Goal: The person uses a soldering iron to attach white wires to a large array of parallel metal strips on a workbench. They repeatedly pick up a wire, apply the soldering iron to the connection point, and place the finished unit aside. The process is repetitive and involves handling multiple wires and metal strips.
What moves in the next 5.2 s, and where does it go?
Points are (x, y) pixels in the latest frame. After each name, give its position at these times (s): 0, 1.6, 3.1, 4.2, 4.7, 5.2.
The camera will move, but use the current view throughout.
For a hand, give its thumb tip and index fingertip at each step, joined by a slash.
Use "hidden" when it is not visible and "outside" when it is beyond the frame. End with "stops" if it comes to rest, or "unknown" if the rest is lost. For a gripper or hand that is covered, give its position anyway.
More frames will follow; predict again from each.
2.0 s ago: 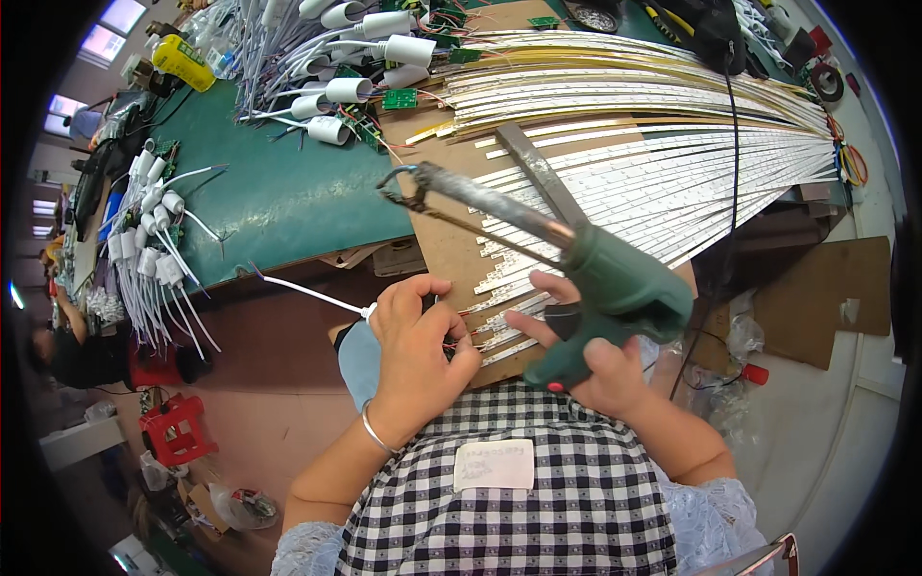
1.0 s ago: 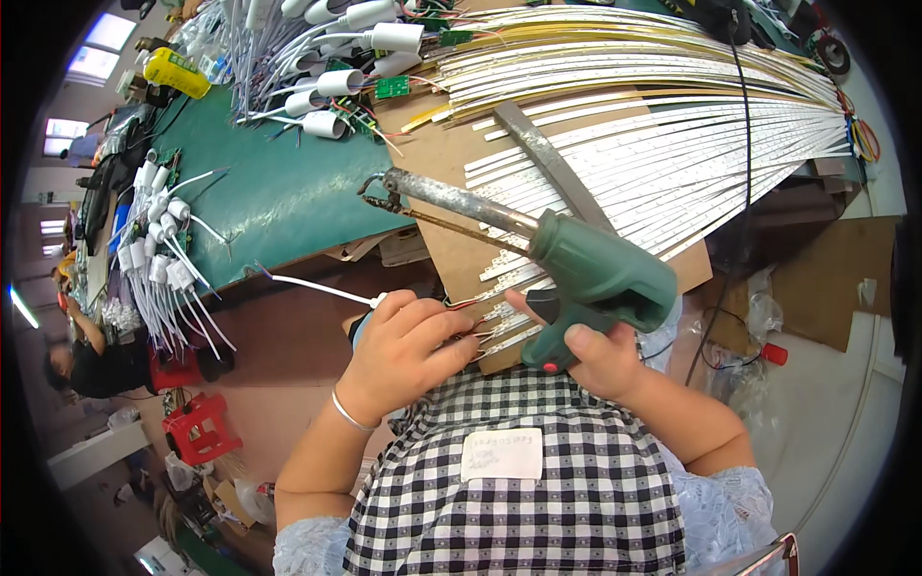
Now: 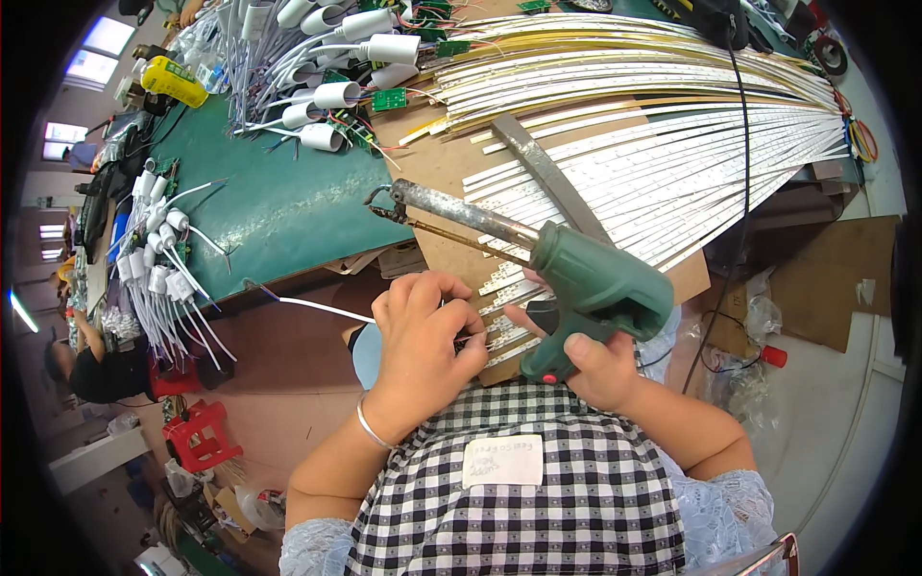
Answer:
green soldering gun: (562, 259) (649, 379) (666, 353) (702, 314) (703, 312) (713, 298)
white end cap with cable and circuit board: (379, 321) hidden (367, 321) (438, 319) stops
white end cap with cable and circuit board: (301, 114) (301, 114) (301, 114) (301, 114) (276, 118) (424, 217)
right hand: (559, 339)/(553, 264) (644, 400)/(634, 372) (650, 384)/(640, 374) (685, 367)/(673, 315) (689, 363)/(672, 314) (695, 356)/(670, 307)

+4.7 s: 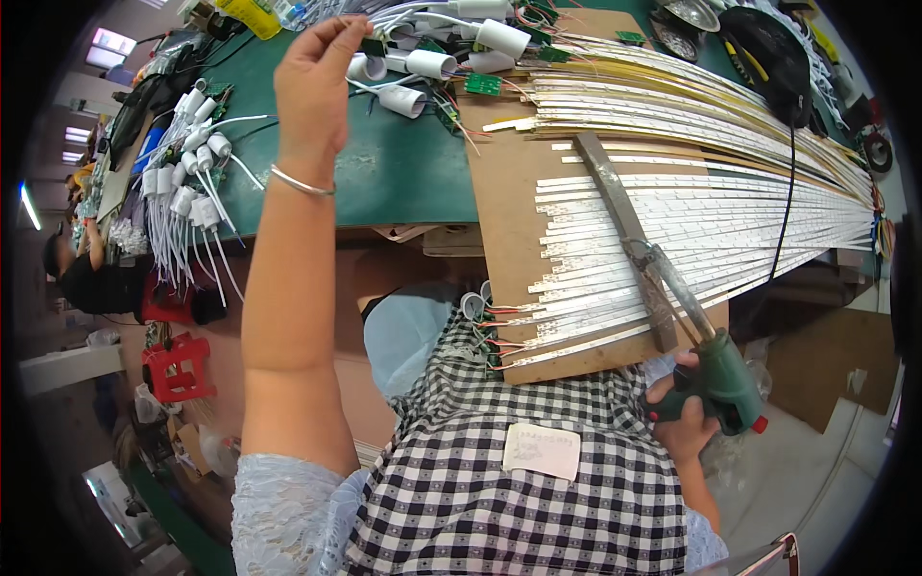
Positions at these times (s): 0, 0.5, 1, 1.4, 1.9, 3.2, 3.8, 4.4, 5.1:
green soldering gun: (716, 356) (728, 345) (737, 346) (720, 336) (713, 341) (593, 255) (649, 251) (614, 261) (637, 283)
white end cap with cable and circuit board: (366, 66) (494, 204) (479, 182) (485, 222) (479, 225) (488, 243) (471, 255) (475, 267) (398, 268)
left hand: (368, 36)/(372, 23) (500, 304)/(529, 299) (487, 263)/(504, 253) (504, 328)/(503, 330) (475, 322)/(513, 328) (540, 332)/(556, 317) (537, 331)/(539, 326) (544, 345)/(545, 338) (447, 341)/(453, 335)
right hand: (695, 399)/(686, 352) (702, 393)/(686, 345) (708, 389)/(709, 339) (697, 383)/(686, 347) (686, 381)/(679, 354) (553, 336)/(570, 296) (596, 316)/(598, 305) (575, 334)/(580, 318) (595, 352)/(595, 328)

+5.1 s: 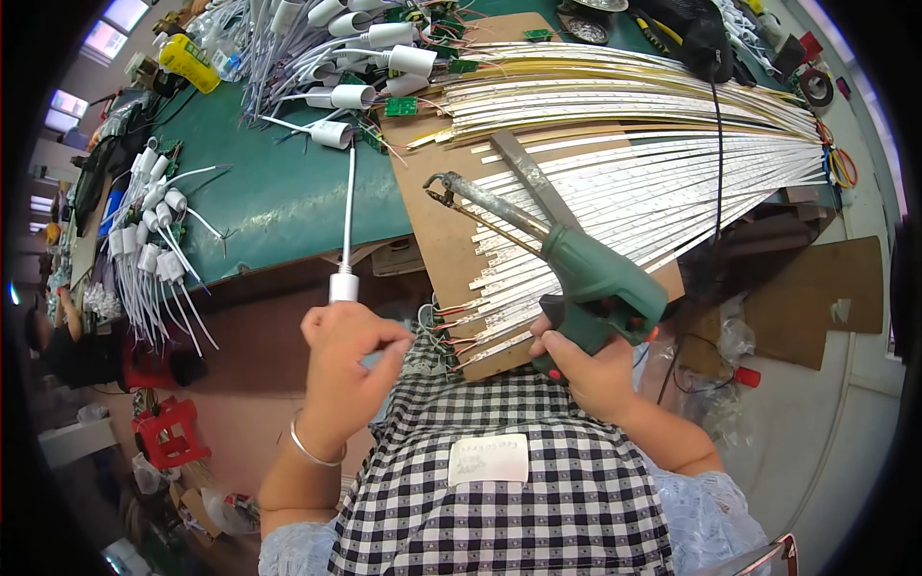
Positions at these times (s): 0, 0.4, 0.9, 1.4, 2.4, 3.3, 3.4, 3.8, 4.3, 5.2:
green soldering gun: (573, 262) (606, 292) (631, 386) (611, 387) (633, 377) (577, 274) (561, 274) stops
white end cap with cable and circuit board: (344, 289) (384, 287) stops
left hand: (403, 351)/(407, 344) (461, 339)/(462, 330) (469, 337)/(475, 335) (469, 339)/(475, 333) (470, 337)/(474, 333) (469, 339)/(470, 336) (468, 339)/(470, 337) (468, 336)/(468, 336) (446, 352)/(470, 329) (466, 329)/(470, 324)
right hand: (545, 335)/(542, 314) (571, 355)/(568, 332) (621, 396)/(609, 374) (614, 397)/(598, 376) (614, 405)/(615, 370) (573, 343)/(551, 282) (558, 345)/(545, 283) (546, 344)/(546, 271) (549, 339)/(545, 272) (551, 337)/(544, 276)

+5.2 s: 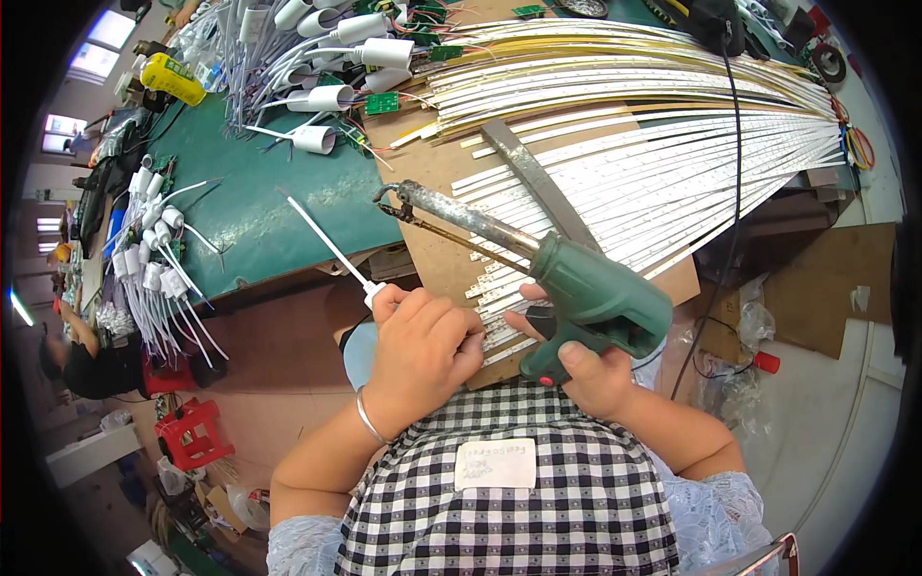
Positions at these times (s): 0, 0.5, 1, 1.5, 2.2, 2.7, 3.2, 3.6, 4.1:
green soldering gun: (562, 269) (669, 334) (630, 392) (666, 375) (667, 364) (684, 349) (688, 347) (682, 352) (664, 384)
white end cap with cable and circuit board: (314, 138) (314, 138) (314, 138) (314, 138) (314, 138) (314, 138) (312, 140) (319, 155) (391, 284)
left hand: (468, 335)/(471, 332) (474, 332)/(472, 332) (475, 330)/(472, 333) (472, 330)/(474, 331) (472, 332)/(472, 333) (464, 322)/(461, 317) (386, 150)/(385, 139) (393, 188)/(391, 186) (450, 359)/(461, 349)
right hand: (556, 347)/(549, 277) (647, 382)/(626, 332) (621, 424)/(628, 378) (637, 408)/(638, 375) (652, 405)/(640, 351) (662, 395)/(652, 342) (666, 395)/(651, 346) (663, 400)/(652, 343) (641, 421)/(635, 389)

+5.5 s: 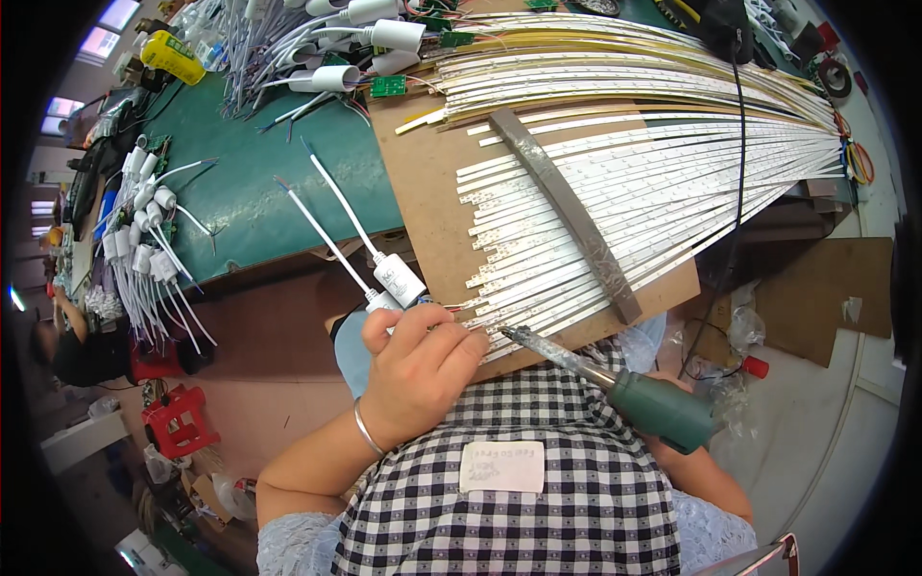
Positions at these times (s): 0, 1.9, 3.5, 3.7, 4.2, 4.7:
green soldering gun: (632, 396) (626, 389) (556, 264) (601, 270) (636, 392) (626, 390)
right hand: (635, 421)/(623, 387) (623, 422)/(616, 394) (555, 340)/(540, 268) (595, 344)/(552, 279) (628, 422)/(625, 371) (622, 417)/(623, 378)

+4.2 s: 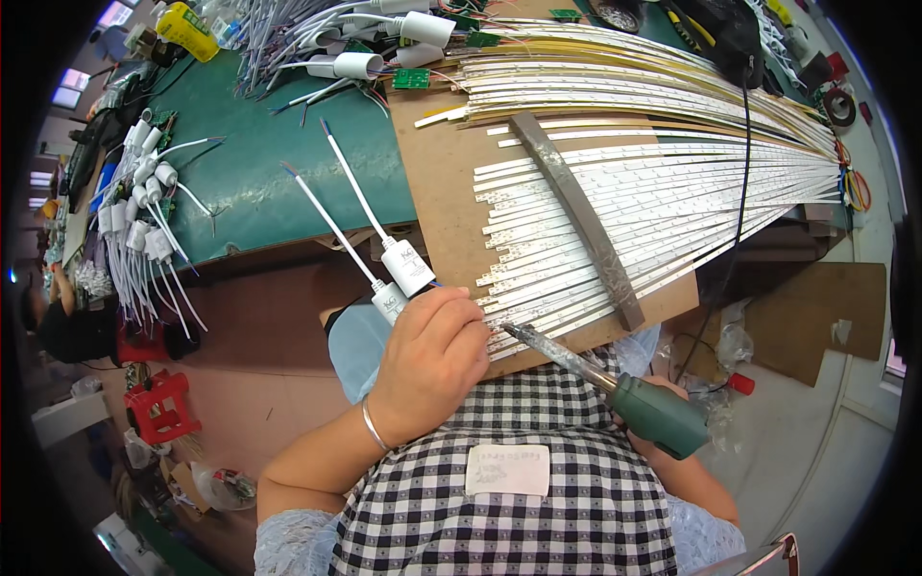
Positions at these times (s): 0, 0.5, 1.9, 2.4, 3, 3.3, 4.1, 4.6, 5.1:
green soldering gun: (632, 399) (622, 397) (656, 375) (649, 386) (630, 396) (635, 393) (629, 396) (651, 381) (653, 390)
right hand: (624, 427)/(623, 378) (617, 423)/(619, 385) (645, 413)/(629, 373) (628, 420)/(625, 385) (626, 408)/(616, 382) (633, 401)/(622, 383) (616, 418)/(615, 388) (628, 417)/(627, 393) (639, 437)/(634, 382)

